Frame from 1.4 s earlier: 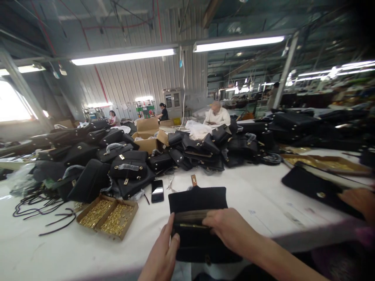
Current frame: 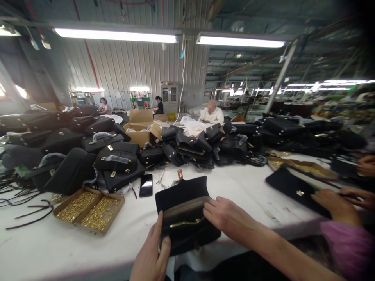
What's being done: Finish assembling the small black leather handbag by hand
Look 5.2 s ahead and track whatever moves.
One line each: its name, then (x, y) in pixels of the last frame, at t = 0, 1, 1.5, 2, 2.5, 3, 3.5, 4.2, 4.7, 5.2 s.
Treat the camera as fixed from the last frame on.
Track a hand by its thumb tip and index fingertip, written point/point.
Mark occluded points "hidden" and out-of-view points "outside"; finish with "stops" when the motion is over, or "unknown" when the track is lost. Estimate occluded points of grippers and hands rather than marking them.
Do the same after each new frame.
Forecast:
small black leather handbag: (186, 218) (188, 217) (192, 220) (193, 221) (193, 220) (192, 220) (191, 218) (191, 219) (194, 223) (197, 227)
left hand: (165, 235)/(160, 213) (170, 242)/(163, 216) (174, 242)/(167, 216) (175, 245)/(167, 218) (175, 244)/(168, 218) (176, 244)/(167, 219) (177, 241)/(167, 217) (174, 245)/(165, 220) (176, 249)/(166, 221) (178, 248)/(166, 220)
right hand: (210, 213)/(209, 218) (216, 206)/(207, 208) (220, 211)/(214, 214) (218, 214)/(208, 209) (223, 214)/(218, 217) (182, 236)/(184, 237) (181, 231)/(179, 238) (173, 232)/(171, 237) (170, 233)/(168, 240) (171, 232)/(166, 238)

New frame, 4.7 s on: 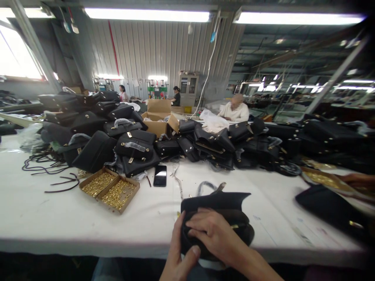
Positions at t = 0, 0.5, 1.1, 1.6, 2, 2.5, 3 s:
small black leather handbag: (215, 225) (218, 229) (220, 230) (214, 229) (214, 226) (213, 226) (204, 218)
left hand: (194, 247)/(183, 215) (195, 245)/(182, 214) (190, 235)/(180, 212) (184, 221)/(174, 204) (185, 221)/(177, 202) (188, 224)/(177, 202) (181, 221)/(167, 200)
right hand: (188, 229)/(186, 235) (189, 228)/(184, 233) (191, 229)/(186, 233) (188, 222)/(178, 222) (195, 227)/(187, 216) (192, 223)/(180, 217) (180, 216)/(175, 217)

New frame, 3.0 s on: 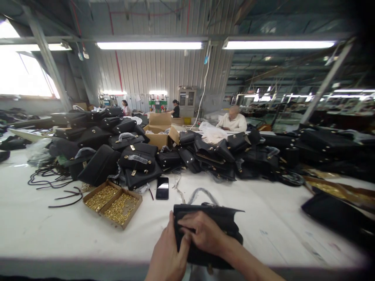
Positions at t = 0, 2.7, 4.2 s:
small black leather handbag: (207, 233) (203, 232) (198, 229)
left hand: (185, 236)/(171, 214) (178, 250)/(178, 232) (182, 242)/(181, 231)
right hand: (184, 230)/(178, 233) (178, 239)/(175, 245) unknown

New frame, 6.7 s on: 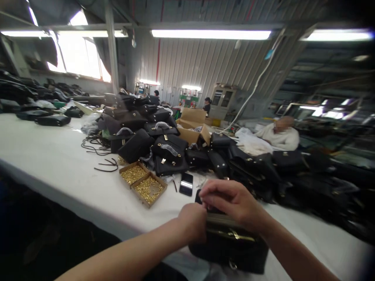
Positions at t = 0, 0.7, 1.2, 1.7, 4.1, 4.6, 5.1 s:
small black leather handbag: (229, 237) (237, 238) (239, 238) (244, 246) (247, 254) stops
left hand: (204, 238)/(206, 227) (205, 236)/(207, 235) (208, 241)/(209, 242) (206, 240)/(213, 235) (207, 255)/(216, 255) (208, 253)/(217, 255) (208, 256)/(217, 259)
right hand: (205, 199)/(201, 198) (227, 237)/(221, 235) (223, 236)/(217, 231) (224, 242)/(219, 242) (220, 250)/(223, 254) unknown

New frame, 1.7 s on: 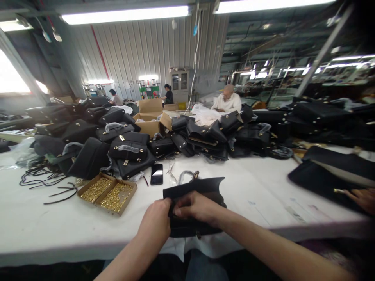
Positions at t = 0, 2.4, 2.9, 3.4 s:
left hand: (164, 220)/(172, 212) (166, 233)/(173, 229) (167, 231)/(174, 228) (168, 233)/(175, 231)
right hand: (176, 214)/(175, 215) (176, 222)/(180, 224) unknown

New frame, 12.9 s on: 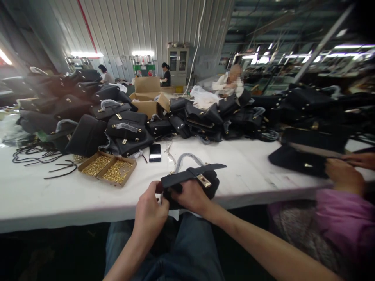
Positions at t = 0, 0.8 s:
left hand: (164, 198)/(166, 184) (168, 196)/(169, 198)

